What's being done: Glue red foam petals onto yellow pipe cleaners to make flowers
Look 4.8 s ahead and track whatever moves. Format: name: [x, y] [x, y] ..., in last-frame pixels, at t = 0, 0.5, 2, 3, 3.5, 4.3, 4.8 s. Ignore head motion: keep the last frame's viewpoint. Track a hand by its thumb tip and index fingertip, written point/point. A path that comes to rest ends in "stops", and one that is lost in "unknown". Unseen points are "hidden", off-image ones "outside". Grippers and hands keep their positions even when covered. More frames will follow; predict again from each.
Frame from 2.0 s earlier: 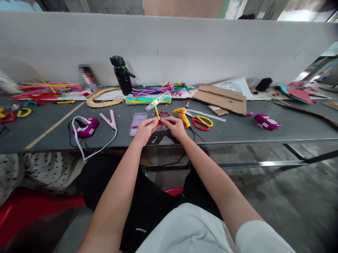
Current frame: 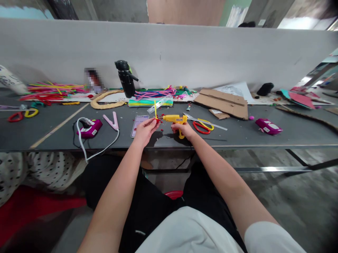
yellow hot glue gun: [176, 120] [176, 121] [177, 121] [179, 118] [183, 114] stops
left hand: [148, 123]/[148, 121] [149, 123]/[147, 122] [149, 123]/[147, 121] [143, 119]/[141, 117] stops
right hand: [165, 128]/[166, 129] [165, 129]/[167, 130] [165, 130]/[167, 130] [167, 124]/[168, 126] [169, 120]/[176, 121] [163, 133]/[161, 129] [155, 126]/[156, 123]

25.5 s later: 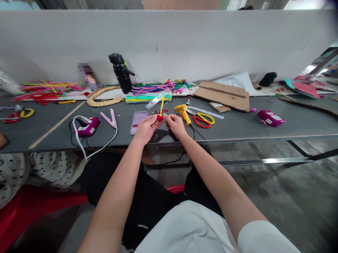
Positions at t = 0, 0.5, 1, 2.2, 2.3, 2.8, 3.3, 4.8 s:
yellow pipe cleaner flower with red petals: [161, 114] [157, 113] [157, 114] [159, 106] [158, 106] [159, 107] [163, 105] [158, 105]
left hand: [149, 118]/[151, 118] [148, 118]/[149, 116] [150, 119]/[150, 117] [153, 112]/[154, 109] [154, 113]/[155, 110] [153, 114]/[153, 109] [159, 114]/[158, 111] [151, 110]/[151, 109]
right hand: [156, 116]/[159, 125] [159, 114]/[158, 125] [155, 117]/[155, 119] [160, 126]/[158, 124] [164, 124]/[161, 115] [159, 113]/[155, 107] [164, 115]/[159, 109] [173, 114]/[173, 116]

